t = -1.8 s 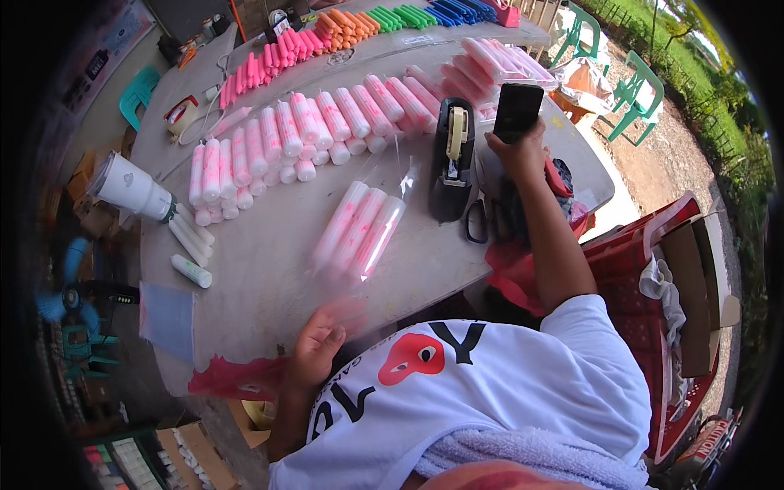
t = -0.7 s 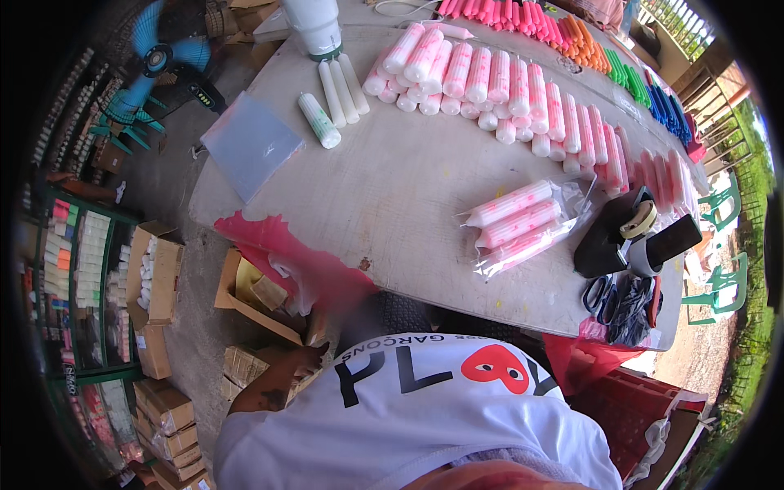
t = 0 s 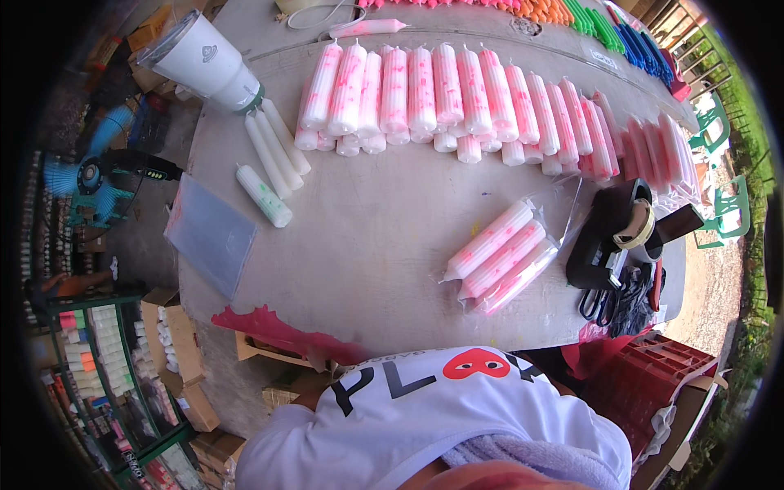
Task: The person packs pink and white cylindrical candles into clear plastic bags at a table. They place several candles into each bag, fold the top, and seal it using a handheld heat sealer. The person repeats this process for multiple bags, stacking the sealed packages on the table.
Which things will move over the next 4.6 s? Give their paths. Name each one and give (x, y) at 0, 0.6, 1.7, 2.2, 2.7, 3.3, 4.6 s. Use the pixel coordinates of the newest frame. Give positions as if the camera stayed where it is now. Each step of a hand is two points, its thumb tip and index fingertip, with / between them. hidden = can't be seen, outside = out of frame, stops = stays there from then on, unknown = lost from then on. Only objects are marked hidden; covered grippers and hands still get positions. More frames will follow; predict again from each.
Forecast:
clear bag of three pink candles: (503, 257) (503, 257) (468, 324) (473, 351) (460, 337) (465, 346) (484, 361)
black tape dispenser: (610, 235) (610, 235) (610, 235) (610, 235) (610, 235) (583, 253) (584, 420)
left hand: (351, 380)/(351, 385) (412, 350)/(425, 332) (460, 329)/(436, 289) (463, 322)/(441, 285) (452, 348)/(427, 310) (457, 352)/(433, 319) (475, 358)/(488, 351)
right hand: (509, 335)/(506, 340) (533, 310)/(542, 276) (484, 346)/(502, 280) (574, 370)/(594, 357) (506, 341)/(572, 289) (544, 270)/(567, 254) (496, 355)/(517, 337)

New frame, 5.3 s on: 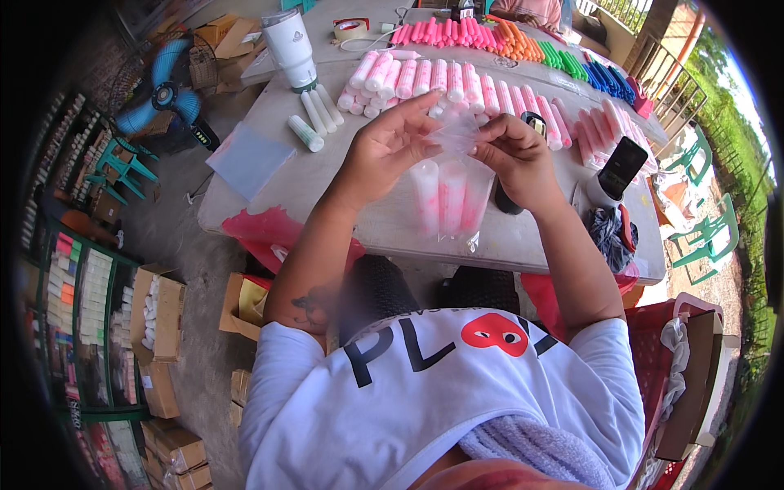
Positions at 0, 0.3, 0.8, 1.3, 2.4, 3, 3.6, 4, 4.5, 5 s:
clear bag of three pink candles: (448, 190) (452, 200) (453, 202) (453, 211) (460, 204) (476, 207) (478, 205) (479, 209) (482, 200) (479, 197)
left hand: (434, 140)/(440, 111) (425, 166)/(439, 162) (438, 169)/(446, 165) (435, 176)/(440, 183) (426, 192)/(453, 175) (463, 225)/(466, 205) (462, 226)/(466, 204) (468, 221)/(475, 198) stops
right hand: (473, 149)/(475, 141) (484, 169)/(476, 168) (481, 176)/(478, 173) (484, 187)/(477, 175) (499, 209)/(486, 180) (544, 168)/(544, 165) (526, 206)/(525, 209) (517, 206)/(516, 210) (539, 202)/(535, 204) (505, 198)/(515, 214)

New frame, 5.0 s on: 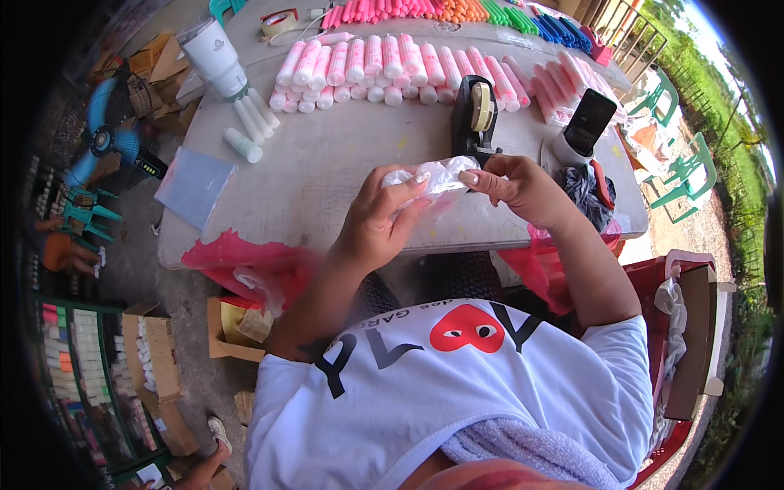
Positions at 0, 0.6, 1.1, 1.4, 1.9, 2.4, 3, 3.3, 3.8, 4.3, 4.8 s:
clear bag of three pink candles: (432, 181) (433, 184) (435, 185) (435, 176) (425, 177) (431, 186) (429, 177) (438, 177) (449, 172) stops
black tape dispenser: (473, 122) (473, 122) (473, 122) (473, 122) (473, 122) (492, 134) (513, 120) stops
left hand: (424, 206)/(423, 183) (422, 206)/(419, 183) (426, 209)/(424, 186) (422, 198)/(419, 177) (413, 197)/(410, 175) (418, 210)/(416, 187) (406, 200)/(415, 169) (417, 207)/(419, 180) (435, 205)/(435, 179) stops
right hand: (463, 178)/(478, 192) (459, 167)/(482, 145) (465, 183)/(448, 165) (464, 196)/(447, 171) (466, 169)/(444, 161) (465, 166)/(501, 146) (535, 122)/(527, 124) (526, 157)/(526, 161) (453, 178)/(474, 184) (532, 125)/(537, 129) (520, 160)/(521, 168)

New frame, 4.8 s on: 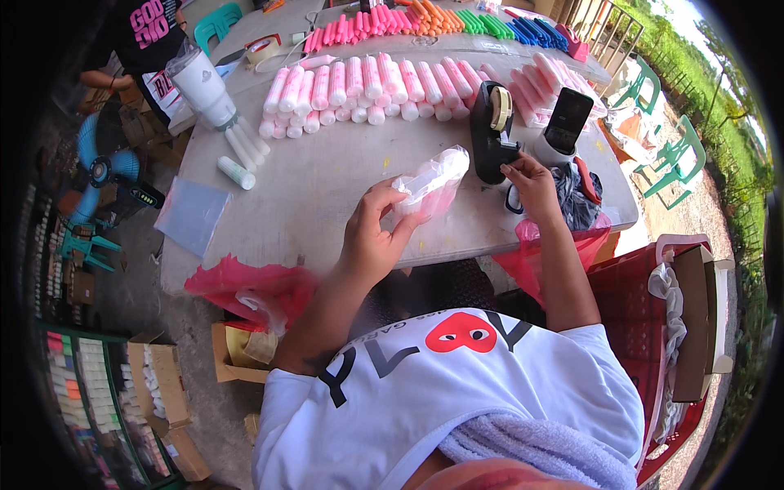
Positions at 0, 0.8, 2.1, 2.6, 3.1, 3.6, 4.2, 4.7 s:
clear bag of three pink candles: (432, 184) (446, 177) (208, 172) stops
clear plastic bag: hidden hidden (217, 215) (221, 214) (218, 219) (246, 214) (334, 243) (321, 237)
pink and white candle: hidden hidden hidden hidden (301, 87) (346, 178) (394, 187) (344, 199)
left hand: (420, 218)/(398, 195) (444, 223)/(420, 187) (218, 226)/(212, 218) (219, 217)/(206, 207) (203, 223)/(204, 220) (238, 228)/(240, 214) (339, 218)/(340, 221) (357, 247)/(343, 234)
right hand: (504, 169)/(506, 176) (442, 195)/(452, 206) (346, 239)/(347, 235) (344, 122)/(343, 86) (300, 118)/(287, 98) (376, 203)/(368, 184) (440, 195)/(416, 198) (384, 198)/(367, 204)

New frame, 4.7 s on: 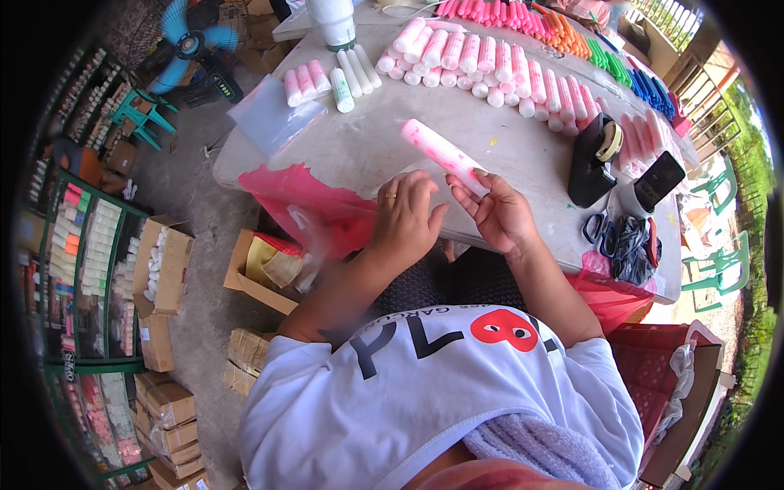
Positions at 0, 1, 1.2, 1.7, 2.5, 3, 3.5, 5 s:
clear plastic bag: (410, 181) (410, 171) (418, 171) (409, 145) (390, 148) (398, 151) (406, 157) (440, 179)
pink and white candle: (446, 156) (457, 162) (494, 171) (422, 142) (391, 152) (392, 152) (391, 161) (410, 183)
pair of pink and white candles: hidden hidden hidden hidden (510, 73) (498, 207) (432, 150) (435, 165)
left hand: (440, 206)/(434, 188) (397, 186)/(413, 165) (398, 185)/(417, 160) (414, 180)/(434, 141) (419, 200)/(444, 176) (429, 192)/(453, 148) (443, 213)/(465, 166) (463, 231)/(475, 214)
right hand: (485, 171)/(465, 170) (491, 176)/(475, 174) (522, 200)/(512, 179) (453, 172)/(444, 147) (507, 91)/(511, 68) (547, 213)/(523, 203) (467, 162)/(454, 163) (469, 225)/(457, 193)

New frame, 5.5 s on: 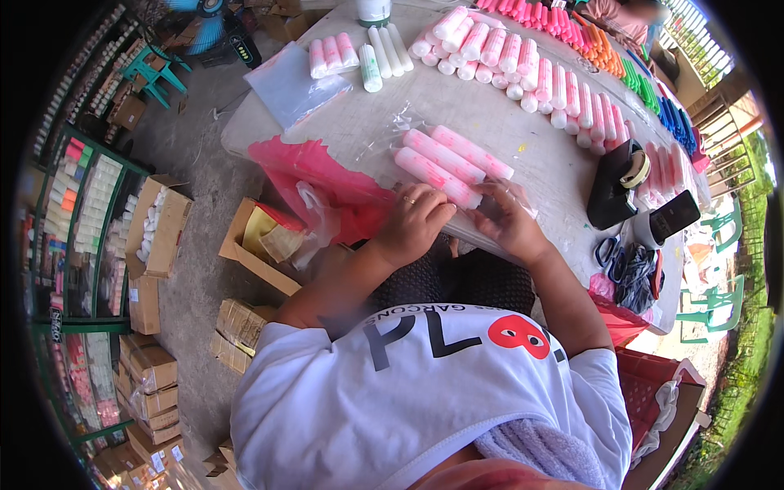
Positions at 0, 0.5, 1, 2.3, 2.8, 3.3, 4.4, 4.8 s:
clear plastic bag: (459, 175) (456, 174) (457, 168) (464, 172) (473, 179) (486, 190) (485, 184) (486, 194)
pink and white candle: (436, 178) (449, 180) (437, 169) (443, 174) (452, 183) (462, 194) stops
pair of pink and white candles: (458, 154) (468, 158) (469, 155) (460, 151) (461, 155) (472, 164) stops
left hand: (446, 216)/(452, 209) (457, 218)/(462, 209) (461, 210)/(468, 206) (466, 221)/(473, 214) (478, 222)/(489, 218) (456, 213)/(465, 209) (459, 221)/(466, 202) (462, 226)/(487, 175)
right hand: (476, 217)/(478, 189) (484, 220)/(495, 200) (501, 217)/(494, 203) (513, 203)/(515, 173) (566, 227)/(572, 201) (561, 251)/(564, 245) (533, 207)/(533, 193) (538, 248)/(539, 225)

